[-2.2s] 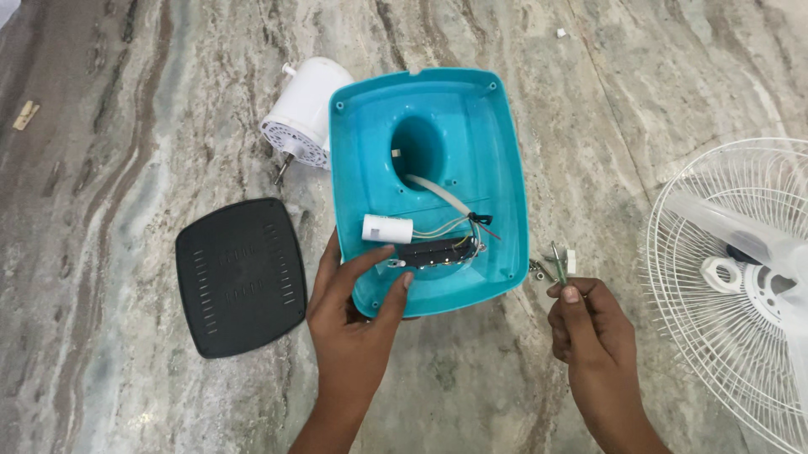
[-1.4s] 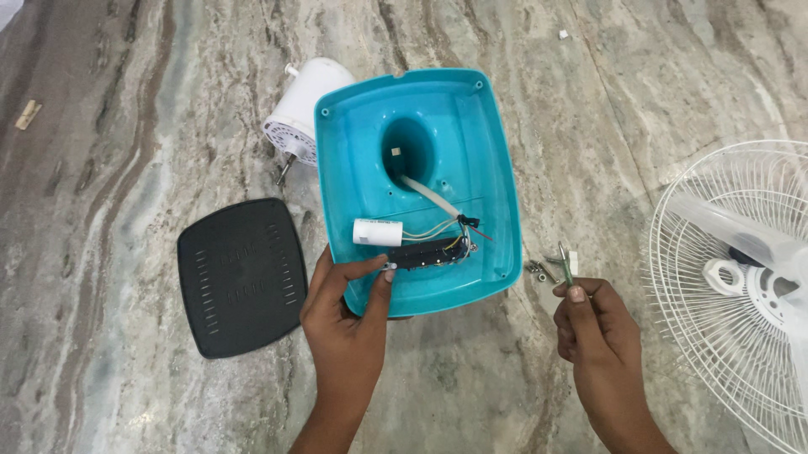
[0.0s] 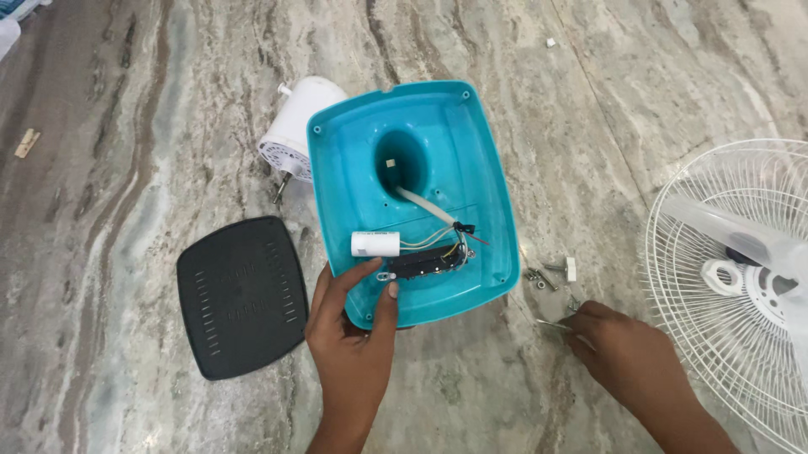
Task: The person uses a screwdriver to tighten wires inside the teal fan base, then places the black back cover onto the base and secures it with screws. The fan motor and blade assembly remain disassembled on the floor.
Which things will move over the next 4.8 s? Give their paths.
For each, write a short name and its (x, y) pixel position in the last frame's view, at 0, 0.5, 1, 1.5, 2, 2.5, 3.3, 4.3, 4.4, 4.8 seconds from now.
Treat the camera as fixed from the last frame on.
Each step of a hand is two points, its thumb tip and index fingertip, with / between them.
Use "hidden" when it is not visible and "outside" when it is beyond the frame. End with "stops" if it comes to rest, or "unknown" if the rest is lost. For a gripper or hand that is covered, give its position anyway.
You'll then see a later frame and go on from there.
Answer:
teal fan base: (413, 204) (421, 205) (433, 204) (440, 202) (444, 202) (447, 203) (444, 203) (442, 200) (442, 200) (435, 203)
green-handled screwdriver: (567, 329) (577, 319) (496, 310) (479, 291) (476, 290) (487, 278) (485, 272) (458, 281) (451, 283) (439, 276)
white cylindrical capacitor: (375, 243) (383, 244) (397, 242) (405, 239) (411, 238) (414, 238) (413, 239) (412, 234) (412, 234) (406, 238)
small metal screw: hidden hidden (427, 304) (423, 277) (424, 277) (433, 270) (437, 282) (427, 265) (419, 267) (408, 259)
left hand: (392, 287)/(383, 263) (398, 287)/(385, 257) (419, 294)/(398, 258) (429, 290)/(403, 254) (433, 294)/(411, 252) (431, 296)/(415, 252) (420, 285)/(417, 265) (398, 301)/(403, 240) (399, 303)/(403, 242) (389, 302)/(395, 243)
right hand: (566, 344)/(564, 329) (555, 336)/(566, 323) (441, 308)/(446, 294) (431, 290)/(435, 278) (432, 289)/(436, 276) (442, 279)/(446, 266) (449, 288)/(450, 282) (434, 289)/(443, 264) (427, 287)/(438, 266) (426, 281)/(436, 268)

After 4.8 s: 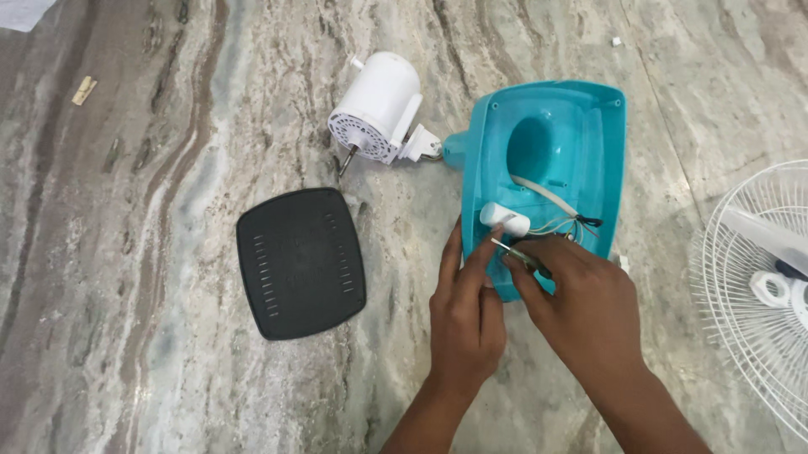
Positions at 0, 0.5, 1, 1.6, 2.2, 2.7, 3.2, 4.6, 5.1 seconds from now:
green-handled screwdriver: (525, 260) (526, 265) (570, 293) (549, 285) (545, 280) (529, 267) (527, 270) (521, 262) (523, 272)
small metal screw: (494, 241) (498, 235) (514, 257) (504, 259) (503, 258) (505, 257) (501, 259) (499, 249) (498, 252)
left hand: (479, 281)/(496, 224) (473, 284)/(487, 230) (471, 281)/(484, 227) (470, 282)/(485, 224) (473, 283)/(487, 225) (473, 283)/(490, 223) (469, 283)/(483, 226) (470, 279)/(480, 215) (465, 276)/(476, 215)
right hand: (513, 263)/(522, 252) (501, 271)/(515, 249) (559, 302)/(556, 275) (542, 291)/(540, 274) (528, 293)/(554, 268) (529, 278)/(551, 273) (534, 282)/(549, 282) (530, 276)/(548, 287) (530, 285)/(539, 283)

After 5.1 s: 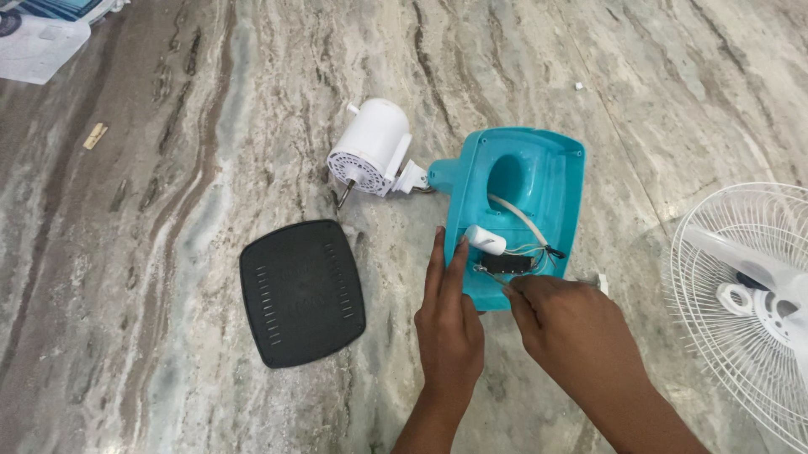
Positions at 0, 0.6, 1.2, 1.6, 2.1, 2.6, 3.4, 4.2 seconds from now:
right hand: (510, 296)/(518, 295) (514, 296)/(519, 289) (508, 298)/(518, 292) (504, 291)/(523, 308) (503, 294)/(518, 299) (505, 294)/(519, 299) (506, 287)/(500, 305) (508, 296)/(508, 288)

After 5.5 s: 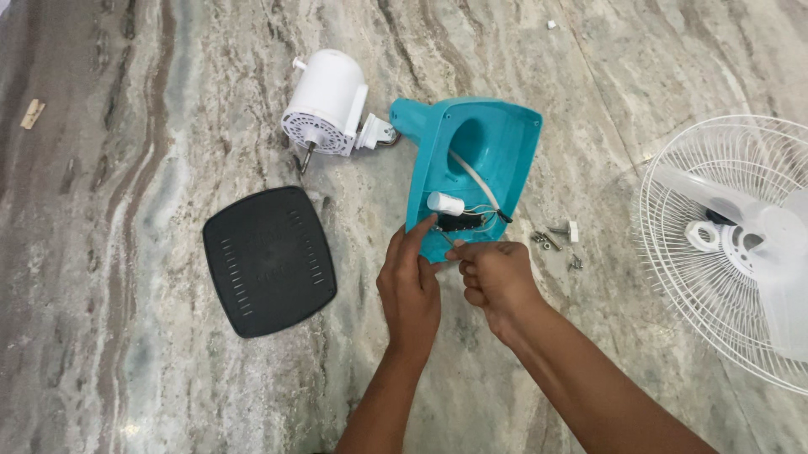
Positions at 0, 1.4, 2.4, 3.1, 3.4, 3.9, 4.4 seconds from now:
teal fan base: (471, 177) (398, 201) (437, 199) (450, 209) (450, 209) (430, 189) (438, 191)
green-handled screwdriver: (453, 245) (589, 240) (562, 240) (548, 247) (544, 251) (590, 251) (452, 252)
white cylindrical capacitor: (446, 204) (403, 241) (429, 247) (437, 253) (437, 253) (425, 238) (420, 239)
left hand: (419, 257)/(432, 214) (378, 235)/(389, 232) (404, 239)/(423, 251) (415, 244)/(427, 265) (418, 243)/(427, 258) (424, 245)/(419, 253) (387, 237)/(409, 226)
right hand: (458, 248)/(455, 253) (588, 252)/(586, 231) (573, 256)/(571, 234) (559, 267)/(558, 246) (557, 261)/(555, 251) (584, 253)/(581, 245) (434, 272)/(430, 230)

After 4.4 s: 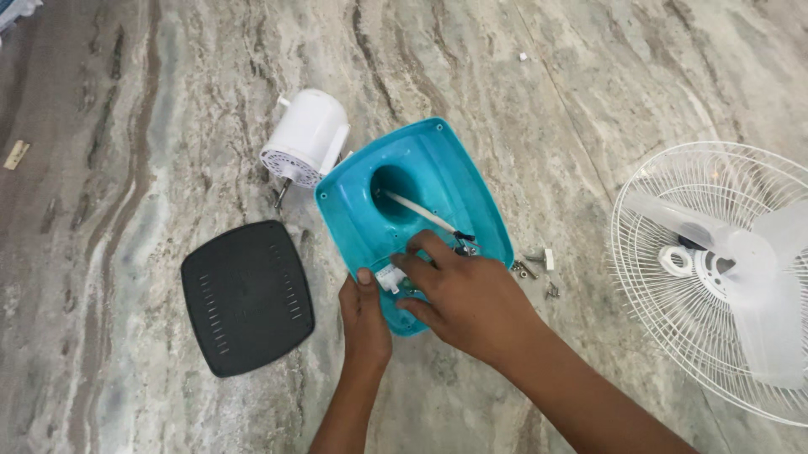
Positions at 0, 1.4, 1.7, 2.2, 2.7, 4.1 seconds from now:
green-handled screwdriver: (423, 288) (478, 196) (477, 221) (461, 237) (475, 226) (518, 282)
white cylindrical capacitor: (391, 275) (460, 189) (459, 202) (433, 239) (430, 232) (415, 228)
right hand: (405, 308)/(401, 265) (419, 203)/(424, 173) (464, 204)/(443, 172) (420, 240)/(441, 222) (436, 231)/(437, 223) (514, 213)/(462, 221)

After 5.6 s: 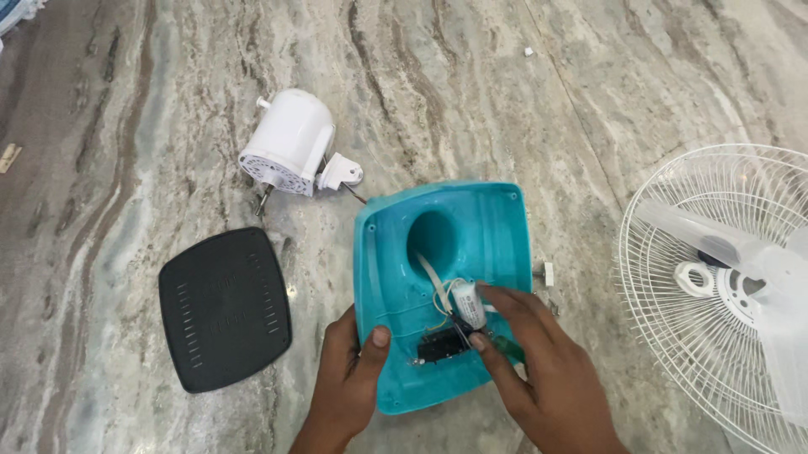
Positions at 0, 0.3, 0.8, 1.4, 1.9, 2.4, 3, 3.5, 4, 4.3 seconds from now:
teal fan base: (442, 293) (439, 288) (443, 301) (451, 329) (473, 336) (463, 315) stops
green-handled screwdriver: (502, 344) (513, 339) (523, 341) (546, 353) (550, 348) (544, 341) (541, 352) (529, 359) (499, 350) (536, 339)
white cylindrical capacitor: (468, 304) (458, 301) (466, 310) (472, 322) (481, 315) (479, 324) (462, 315) (451, 326) (458, 327) (488, 316)
white fan motor: (288, 143) (288, 143) (288, 143) (304, 165) (293, 172) stops
left hand: (383, 327)/(401, 310) (384, 315)/(400, 306) (386, 334)/(406, 318) (386, 358)/(412, 340) (418, 366)/(436, 345) (401, 346)/(425, 327) (400, 340)/(422, 322) (411, 340)/(428, 334) stops
right hand: (481, 338)/(486, 285) (464, 332)/(471, 299) (475, 345)/(479, 307) (486, 349)/(491, 311) (490, 336)/(501, 291) (495, 327)/(491, 297) (480, 331)/(489, 302) (474, 338)/(479, 307) (445, 361)/(472, 304) (459, 334)/(513, 309)

